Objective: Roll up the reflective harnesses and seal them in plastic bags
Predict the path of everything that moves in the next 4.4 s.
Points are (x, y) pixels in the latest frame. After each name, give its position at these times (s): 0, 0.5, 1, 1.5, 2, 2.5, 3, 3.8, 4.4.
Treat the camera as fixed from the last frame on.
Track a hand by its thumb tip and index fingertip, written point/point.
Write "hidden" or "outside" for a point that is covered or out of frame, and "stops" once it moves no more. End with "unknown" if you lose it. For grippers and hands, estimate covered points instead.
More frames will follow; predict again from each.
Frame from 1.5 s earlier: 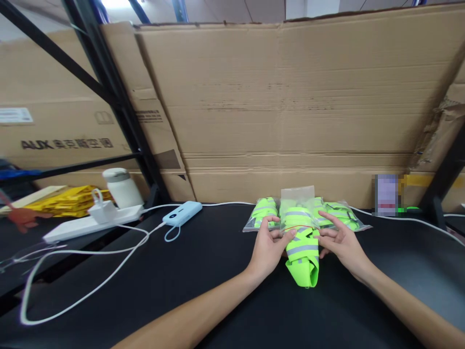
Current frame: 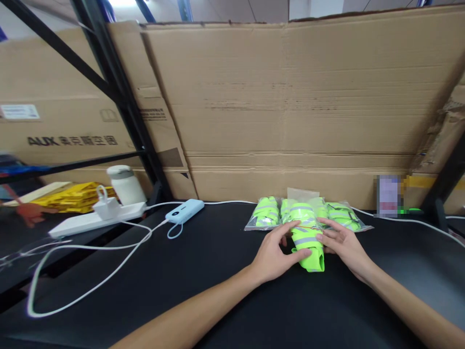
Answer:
rolled neon reflective harness: (307, 238) (305, 238) (307, 233) (309, 231) (308, 226) stops
left hand: (308, 249)/(301, 222) (299, 234)/(298, 225) (298, 232)/(302, 224) (296, 241)/(305, 224) (302, 246)/(303, 218) (303, 239)/(299, 219) (306, 248)/(300, 216) (301, 243)/(301, 216) (299, 228)/(300, 223)
right hand: (318, 235)/(315, 219) (318, 232)/(315, 215) (320, 232)/(316, 215) (324, 227)/(319, 213) (324, 224)/(319, 214) (317, 242)/(317, 214) (316, 236)/(315, 213) (318, 238)/(313, 215) (319, 242)/(313, 220)

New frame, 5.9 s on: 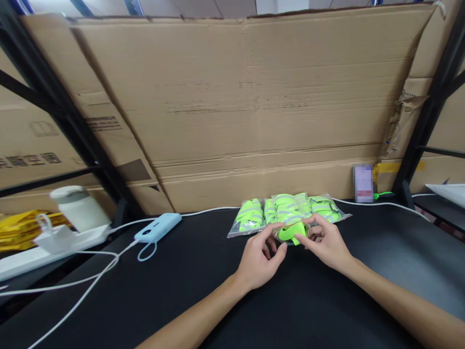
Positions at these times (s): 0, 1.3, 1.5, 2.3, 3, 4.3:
rolled neon reflective harness: (290, 222) (287, 225) (288, 223) (289, 221) (290, 215) (290, 209)
left hand: (285, 243)/(285, 225) (280, 236)/(282, 234) (287, 244)/(283, 233) (282, 242)/(286, 234) (285, 245)/(291, 225) (276, 231)/(281, 224)
right hand: (297, 235)/(303, 228) (293, 243)/(297, 232) (297, 236)/(301, 234) (297, 241)/(304, 237) (300, 232)/(309, 234) (303, 227)/(301, 216)

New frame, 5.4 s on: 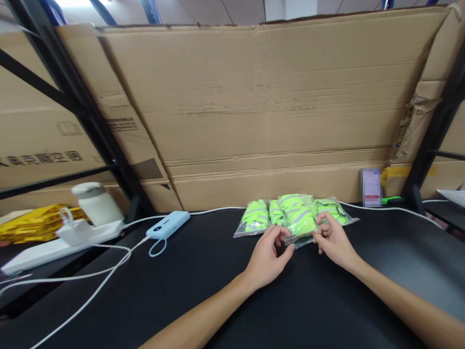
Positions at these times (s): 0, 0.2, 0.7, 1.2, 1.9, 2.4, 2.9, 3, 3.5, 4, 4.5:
left hand: (291, 246)/(290, 239) (287, 246)/(290, 243) (290, 248)/(302, 241) (289, 239)/(297, 238) (291, 235)/(291, 236) (288, 235)/(286, 235) (288, 237)/(290, 235) (288, 237)/(290, 235) (288, 238)/(290, 236) (288, 237)/(290, 235) (287, 233)/(275, 230)
right hand: (313, 234)/(318, 226) (314, 236)/(322, 234) (314, 240)/(321, 236) (312, 237)/(321, 234) (313, 238)/(318, 234) (304, 240)/(315, 237) (352, 199)/(355, 204) (358, 198)/(361, 199) (358, 201)/(366, 208) (315, 227)/(330, 250) (305, 238)/(315, 249)

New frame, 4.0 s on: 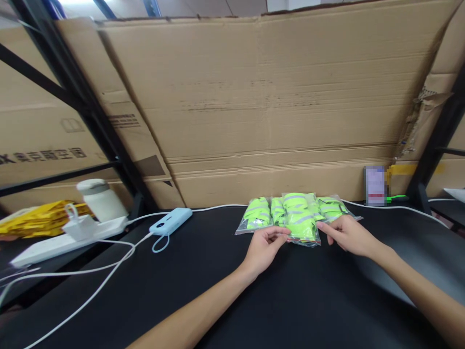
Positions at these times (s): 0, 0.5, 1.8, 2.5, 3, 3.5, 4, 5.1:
rolled neon reflective harness: (300, 219) (301, 217) (298, 216) (297, 216) (297, 218) (297, 219) (297, 219) (296, 235)
clear plastic zip bag: (300, 220) (301, 218) (298, 217) (297, 217) (297, 220) (297, 221) (297, 221) (298, 235)
left hand: (291, 235)/(292, 233) (289, 231)/(277, 228) (291, 229)/(288, 242) (296, 233)/(291, 244) (299, 236)/(295, 248) (300, 235)/(298, 248) (300, 236)/(296, 249) (299, 248)/(285, 221)
right hand: (318, 225)/(333, 248) (308, 236)/(317, 247) (309, 232)/(317, 239) (304, 238)/(304, 235) (303, 241)/(306, 238) (304, 242)/(306, 241) (311, 238)/(323, 237) (321, 222)/(312, 217)

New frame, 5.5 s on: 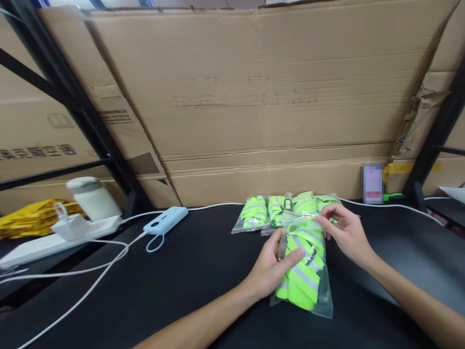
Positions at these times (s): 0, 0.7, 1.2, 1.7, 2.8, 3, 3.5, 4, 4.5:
rolled neon reflective harness: (302, 266) (295, 280) (299, 292) (298, 295) (299, 289) (299, 289) (297, 287) (298, 290) (298, 293)
clear plastic zip bag: (302, 266) (297, 282) (302, 292) (300, 293) (301, 289) (301, 289) (300, 287) (300, 290) (300, 293)
left hand: (304, 247)/(301, 229) (290, 227)/(291, 239) (295, 236)/(290, 251) (295, 236)/(290, 251) (293, 234)/(292, 246) (293, 234)/(291, 247) (291, 234)/(291, 244) (293, 236)/(291, 247) (295, 237)/(293, 248)
right hand: (318, 217)/(318, 217) (307, 232)/(313, 244) (304, 234)/(309, 239) (303, 239)/(308, 249) (309, 234)/(314, 245) (310, 235)/(316, 246) (312, 237)/(317, 245) (309, 239)/(314, 248) (309, 240)/(315, 248)

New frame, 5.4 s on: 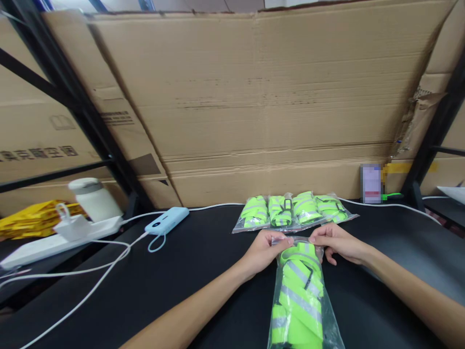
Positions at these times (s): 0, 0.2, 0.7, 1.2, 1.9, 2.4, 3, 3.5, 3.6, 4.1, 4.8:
rolled neon reflective harness: (299, 296) (299, 296) (298, 302) (296, 303) (297, 307) (298, 306) (299, 306) (299, 307) (299, 306) stops
clear plastic zip bag: (300, 295) (300, 295) (299, 301) (298, 302) (299, 305) (300, 304) stops
left hand: (297, 239)/(294, 252) (297, 238)/(297, 239) (299, 251)/(302, 244) (300, 250)/(297, 253) (302, 256)/(298, 263) (301, 251)/(295, 253) (299, 252)/(295, 259) (299, 251)/(294, 259) (297, 252)/(293, 258) stops
right hand: (308, 241)/(311, 250) (308, 241)/(310, 250) (305, 245)/(309, 256) (301, 245)/(304, 254) (302, 254)/(304, 260) (300, 254)/(304, 257) (303, 254)/(306, 261) (302, 255)/(308, 260) (303, 254)/(308, 259) (305, 253)/(309, 258) (302, 256)/(308, 255)

